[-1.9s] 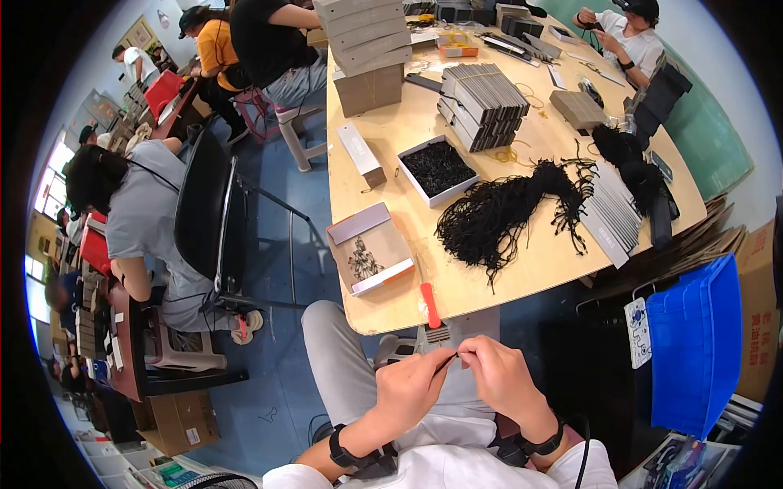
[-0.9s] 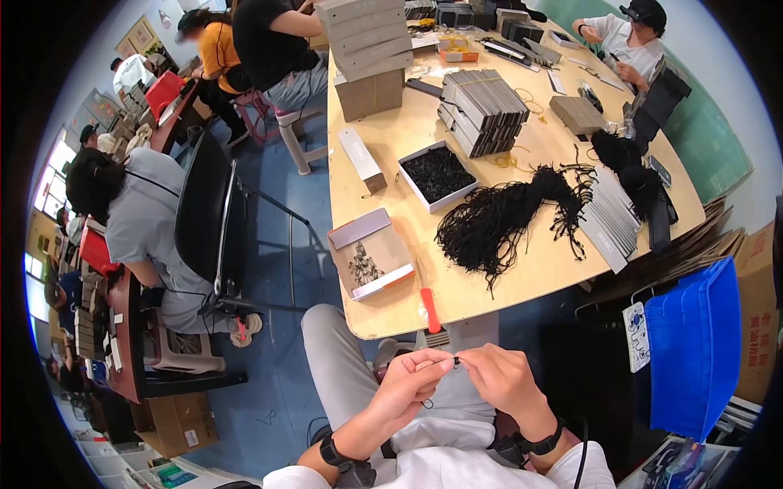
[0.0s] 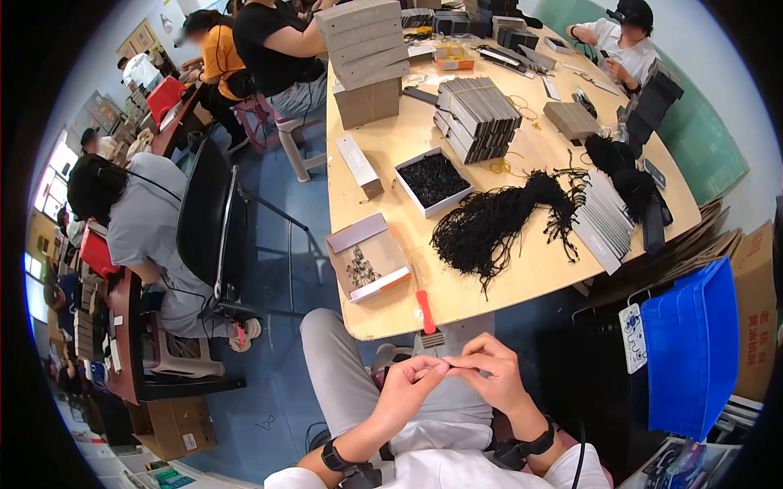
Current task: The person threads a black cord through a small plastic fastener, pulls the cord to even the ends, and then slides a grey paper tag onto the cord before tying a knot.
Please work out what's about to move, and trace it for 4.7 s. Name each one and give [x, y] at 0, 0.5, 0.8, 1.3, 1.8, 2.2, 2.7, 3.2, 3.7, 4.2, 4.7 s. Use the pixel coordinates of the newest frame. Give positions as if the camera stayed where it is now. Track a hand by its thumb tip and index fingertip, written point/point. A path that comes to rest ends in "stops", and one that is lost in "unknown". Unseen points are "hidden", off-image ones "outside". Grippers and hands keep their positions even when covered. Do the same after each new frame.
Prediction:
black cord: [448, 368] [450, 388] [451, 382] [443, 373] [440, 379] [435, 377] [457, 357] [450, 361] stops
grey paper tag: hidden [487, 391] [499, 385] [508, 378] [505, 384] [497, 390] [425, 362] [429, 363] [432, 363] [422, 374] [421, 377]
left hand: [444, 368]/[446, 368] [431, 378]/[426, 366] [423, 378]/[428, 367] [406, 369]/[402, 359] [390, 371]/[394, 361] [378, 361]/[376, 347] [423, 359]/[419, 351] [418, 359]/[430, 347] [421, 359]/[431, 349] [434, 373]/[436, 368] [432, 374]/[431, 371]
right hand: [453, 369]/[450, 356] [466, 390]/[465, 385] [472, 390]/[464, 378] [483, 378]/[483, 373] [483, 385]/[484, 380] [475, 391]/[478, 385] [486, 355]/[486, 354] [465, 363]/[464, 363] [465, 360]/[465, 360] [457, 369]/[457, 368] [470, 375]/[467, 373]

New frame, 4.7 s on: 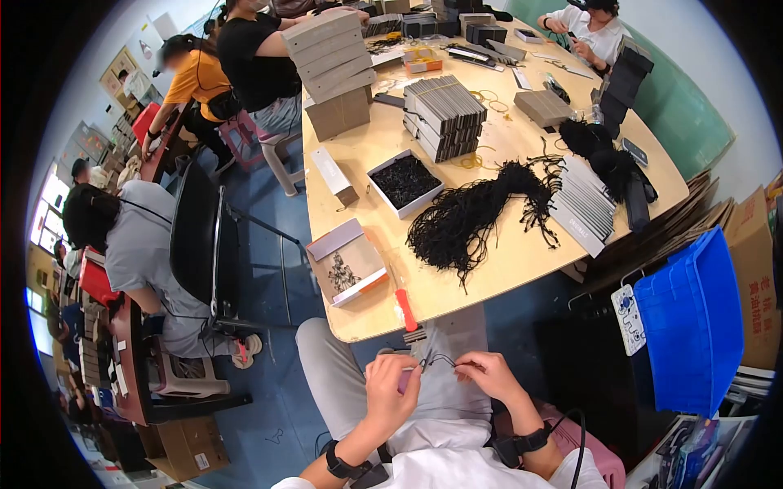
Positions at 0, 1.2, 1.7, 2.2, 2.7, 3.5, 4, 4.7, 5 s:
black cord: [439, 358] [433, 387] [437, 394] [425, 372] [484, 302] hidden hidden hidden hidden
grey paper tag: [406, 374] [432, 371] [444, 386] [446, 389] [518, 302] [574, 230] stops
black cord: hidden hidden hidden hidden hidden hidden [477, 270] [451, 326] [449, 341]
left hand: [417, 371]/[416, 367] [425, 380]/[423, 356] [437, 401]/[435, 379] [413, 356]/[401, 347] [462, 313]/[455, 301] [437, 365]/[444, 355] [331, 295]/[331, 287] [350, 273]/[347, 270] [343, 262]/[339, 256]
right hand: [459, 370]/[456, 368] [439, 391]/[444, 388] [435, 408]/[450, 370] [427, 396]/[425, 371] [523, 306]/[528, 287] [551, 221]/[551, 207] [491, 261]/[496, 260] [427, 403]/[434, 403] [406, 416]/[409, 413]

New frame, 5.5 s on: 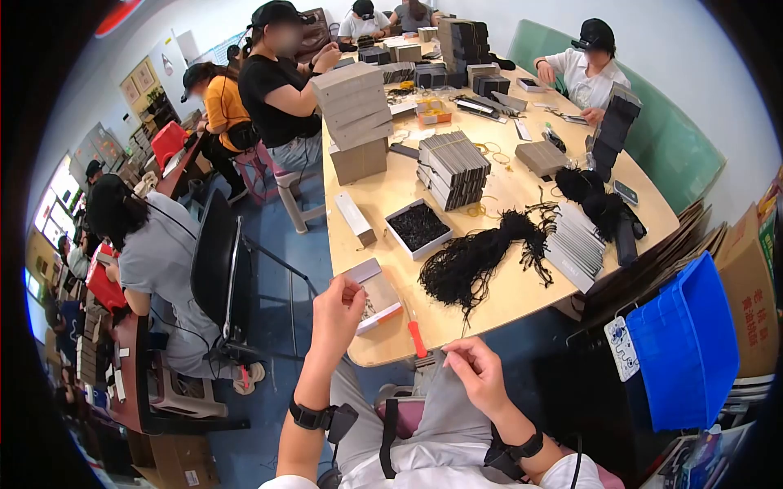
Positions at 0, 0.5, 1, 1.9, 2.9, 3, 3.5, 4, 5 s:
black cord: [462, 335] [449, 341] [438, 346] [442, 355] [449, 383] [446, 392] [450, 401] [436, 393] [444, 382]
small fastener: [358, 290] [431, 348] [432, 347] [440, 356] [436, 371] [437, 381] hidden hidden hidden
left hand: [362, 293]/[356, 291] [427, 347]/[422, 337] [427, 355]/[425, 344] [437, 360]/[435, 355] [427, 368]/[430, 367] [427, 377]/[429, 375] [440, 396]/[443, 395] [433, 387]/[434, 383] [433, 382]/[430, 383]
right hand: [451, 357]/[446, 349] [449, 349]/[448, 337] [441, 352]/[443, 341] [447, 353]/[447, 351] [465, 387]/[465, 386] [465, 408]/[458, 403] [451, 385]/[452, 383] [434, 385]/[441, 379] [456, 381]/[456, 376]

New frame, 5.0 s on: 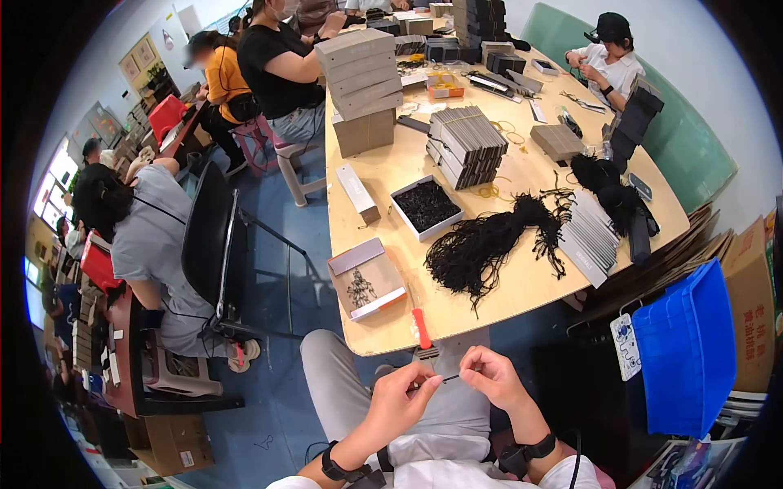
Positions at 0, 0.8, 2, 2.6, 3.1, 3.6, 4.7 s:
black cord: [449, 379] [445, 379] [437, 392] [428, 402] [427, 400] stops
left hand: [437, 379]/[434, 379] [431, 382]/[429, 383] [439, 399]/[440, 398] [437, 408]/[434, 403] [432, 405]/[432, 400] [431, 397]/[432, 389] [430, 398]/[428, 390]
right hand: [462, 378]/[462, 373] [459, 375]/[461, 372] [447, 393]/[449, 391] [448, 399]/[450, 395] [445, 398]/[446, 390] [452, 392]/[445, 385] [448, 392]/[448, 388]

